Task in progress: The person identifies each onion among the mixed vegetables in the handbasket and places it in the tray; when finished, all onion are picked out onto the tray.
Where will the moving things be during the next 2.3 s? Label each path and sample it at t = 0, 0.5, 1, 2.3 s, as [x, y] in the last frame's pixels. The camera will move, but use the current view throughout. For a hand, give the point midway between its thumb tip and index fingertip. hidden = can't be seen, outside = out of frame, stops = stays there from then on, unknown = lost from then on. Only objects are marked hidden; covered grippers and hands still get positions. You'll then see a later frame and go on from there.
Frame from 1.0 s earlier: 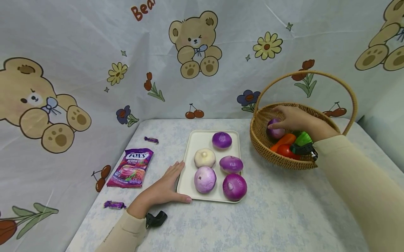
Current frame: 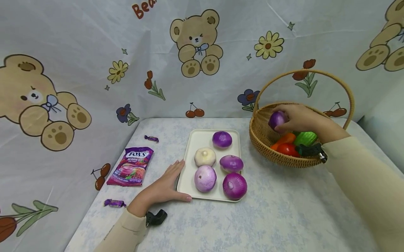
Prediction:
small purple onion: [278, 121] [268, 117] [223, 127] [197, 136]
right hand: [277, 121] [266, 117] [222, 127] [202, 139]

